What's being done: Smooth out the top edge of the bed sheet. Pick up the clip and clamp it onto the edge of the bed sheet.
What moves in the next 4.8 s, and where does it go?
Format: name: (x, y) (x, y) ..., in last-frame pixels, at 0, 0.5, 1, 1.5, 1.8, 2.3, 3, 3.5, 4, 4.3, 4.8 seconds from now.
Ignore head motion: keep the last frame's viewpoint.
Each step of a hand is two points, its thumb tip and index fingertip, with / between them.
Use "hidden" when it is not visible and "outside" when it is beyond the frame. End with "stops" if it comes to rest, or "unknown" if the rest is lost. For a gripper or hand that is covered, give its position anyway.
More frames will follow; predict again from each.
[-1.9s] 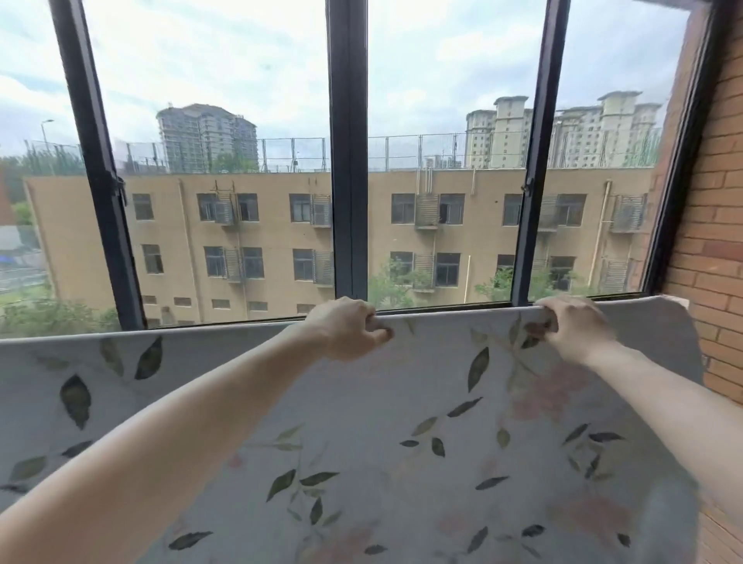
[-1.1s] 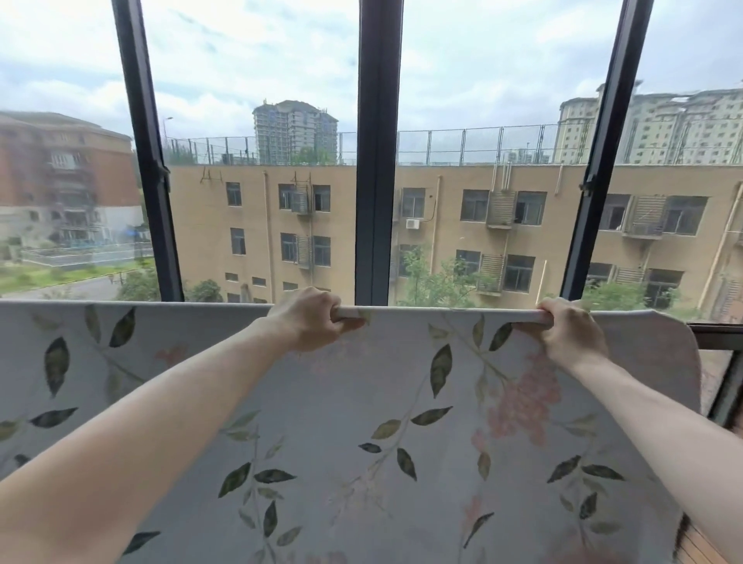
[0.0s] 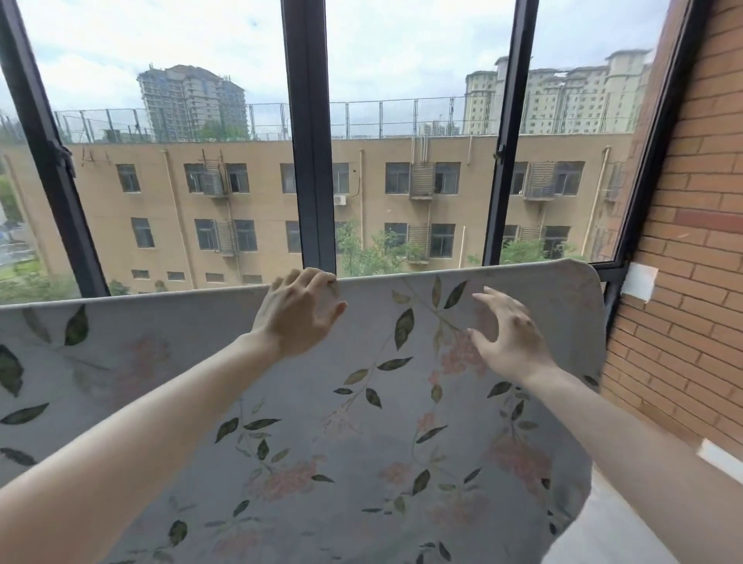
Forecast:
light blue plastic clip: hidden hidden outside outside outside outside outside outside outside outside (630, 405)
light blue plastic clip: hidden hidden outside outside outside outside outside outside outside outside (516, 461)
left hand: (341, 304)/(331, 286) (510, 487)/(513, 458) outside outside outside outside outside outside outside outside/(651, 549) (575, 451)/(505, 399)
right hand: (470, 332)/(475, 297) (609, 528)/(615, 474) outside outside outside outside outside outside outside outside (660, 415)/(657, 373)

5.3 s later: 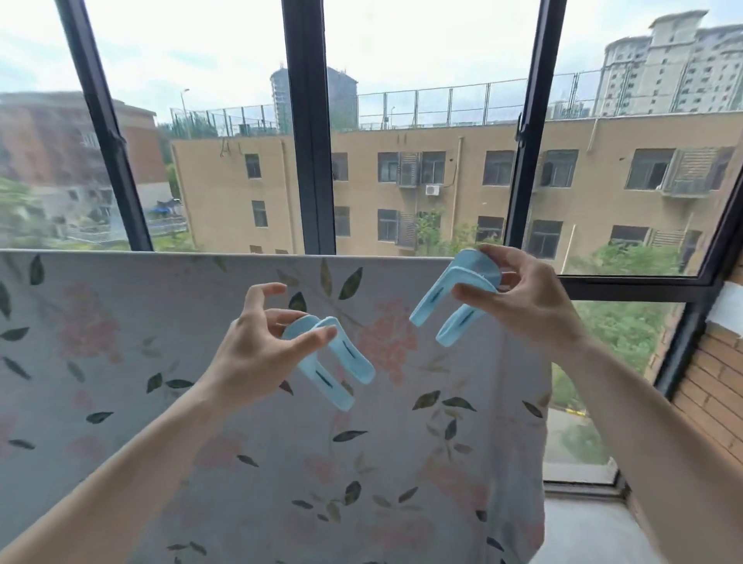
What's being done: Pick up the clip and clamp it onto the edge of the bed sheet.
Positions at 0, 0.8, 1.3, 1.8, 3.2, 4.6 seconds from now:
light blue plastic clip: (461, 291) (468, 208) (524, 251) (535, 251) hidden hidden
light blue plastic clip: (327, 356) (336, 307) (370, 303) (374, 302) outside outside
left hand: (330, 325)/(290, 284) (344, 281)/(292, 238) (381, 278)/(333, 239) (387, 289)/(342, 246) outside outside
right hand: (453, 288)/(474, 245) (461, 188)/(470, 168) (528, 226)/(531, 216) (532, 237)/(559, 193) outside outside

